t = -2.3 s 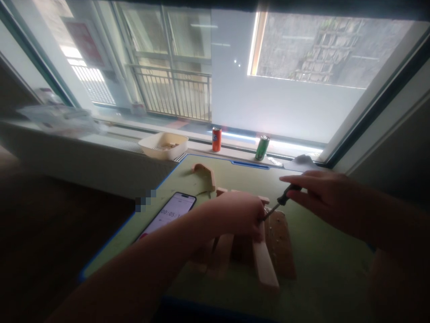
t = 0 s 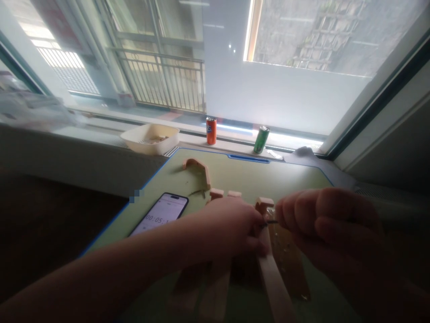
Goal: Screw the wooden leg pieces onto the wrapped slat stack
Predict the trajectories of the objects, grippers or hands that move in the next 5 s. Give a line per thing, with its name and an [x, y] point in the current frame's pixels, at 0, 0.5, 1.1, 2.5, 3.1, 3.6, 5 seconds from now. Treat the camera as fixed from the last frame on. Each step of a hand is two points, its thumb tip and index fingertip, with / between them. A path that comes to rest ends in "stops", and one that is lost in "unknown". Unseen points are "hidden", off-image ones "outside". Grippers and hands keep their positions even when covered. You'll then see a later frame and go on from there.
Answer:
black-handled screwdriver: [281, 222] [276, 220] [276, 204] [267, 207] [264, 203] hidden hidden
left hand: [271, 253]/[257, 242] [271, 252]/[260, 240] [269, 254]/[259, 239] [265, 251]/[262, 234] [264, 251]/[265, 231] [265, 251]/[264, 231] unknown
right hand: [319, 227]/[341, 239] [309, 229]/[333, 241] [286, 194]/[277, 190] [277, 175]/[294, 205] [271, 171]/[287, 200] [271, 176]/[286, 204] unknown

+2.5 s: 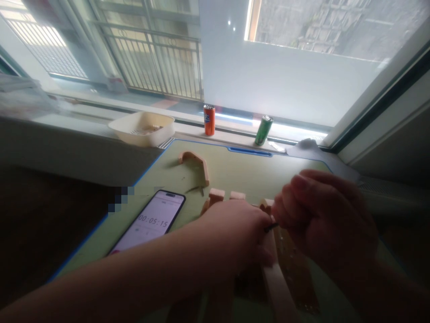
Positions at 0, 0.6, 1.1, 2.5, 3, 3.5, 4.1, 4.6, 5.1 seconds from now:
black-handled screwdriver: [282, 221] [277, 214] hidden hidden hidden hidden [292, 215] [305, 225] [304, 223]
right hand: [296, 181]/[317, 220] [286, 175]/[306, 211] [285, 180]/[303, 214] unknown

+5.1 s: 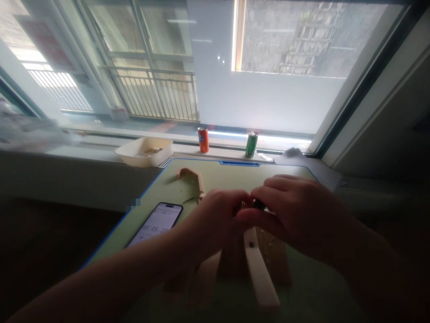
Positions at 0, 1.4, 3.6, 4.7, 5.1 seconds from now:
black-handled screwdriver: [258, 205] [258, 217] [321, 297] [321, 297] [288, 240]
left hand: [255, 217]/[251, 220] [251, 214]/[252, 220] [234, 251]/[234, 257] [255, 245]/[257, 241] [252, 249]/[252, 243]
right hand: [250, 213]/[256, 207] [260, 217]/[249, 212] [261, 288]/[258, 284] [282, 228]/[303, 234] [269, 221]/[273, 226]

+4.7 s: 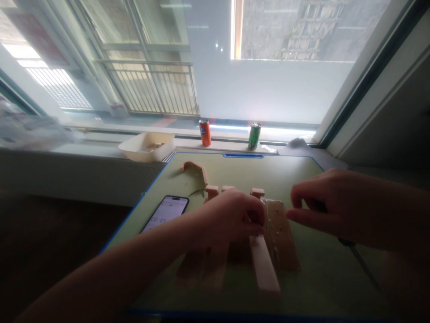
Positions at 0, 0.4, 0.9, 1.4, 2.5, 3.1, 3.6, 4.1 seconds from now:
black-handled screwdriver: [351, 246] [298, 227] [269, 205] [267, 211] hidden hidden [266, 205] [262, 203]
left hand: [263, 233]/[265, 229] [260, 237]/[260, 231] [260, 236]/[255, 232] [259, 237]/[256, 232] [257, 236]/[266, 232] [273, 230]/[262, 225] [272, 228]/[268, 230] [277, 234]/[264, 228]
right hand: [291, 215]/[312, 222] [279, 209]/[283, 214] [266, 193]/[263, 194] [264, 198]/[259, 199] [254, 171]/[274, 199] [258, 167]/[268, 193] [278, 205]/[255, 186] [265, 213]/[252, 207]

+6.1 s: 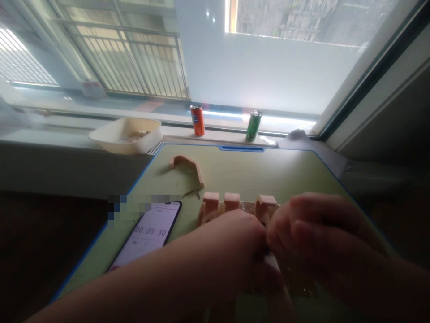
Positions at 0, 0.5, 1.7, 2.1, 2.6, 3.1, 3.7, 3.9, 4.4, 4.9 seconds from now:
black-handled screwdriver: hidden hidden [286, 227] [280, 222] [283, 232] [278, 226] [280, 232] [287, 235] [280, 214] [294, 231]
right hand: [285, 219]/[324, 250] [278, 214]/[303, 241] [297, 232]/[280, 213] [307, 219]/[277, 202] [307, 243]/[280, 228] [292, 257]/[277, 221] [304, 238]/[271, 205] [311, 246]/[297, 233] [306, 236]/[295, 201] [309, 239]/[300, 220]

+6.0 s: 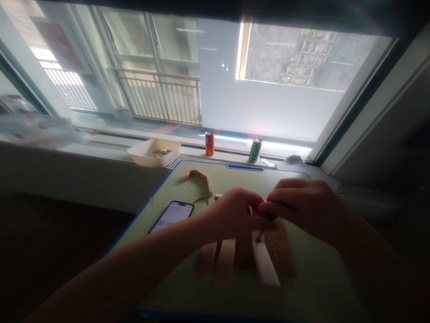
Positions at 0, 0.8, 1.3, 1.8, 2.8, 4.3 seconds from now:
left hand: [277, 232]/[268, 224] [271, 233]/[270, 236] [269, 222]/[267, 223] [272, 229]/[260, 225] [269, 231]/[263, 230] [272, 232]/[264, 228]
right hand: [267, 211]/[267, 210] [273, 224]/[260, 207] [267, 206]/[273, 201] [264, 211]/[278, 208] [269, 219]/[269, 205] [267, 214]/[270, 204]

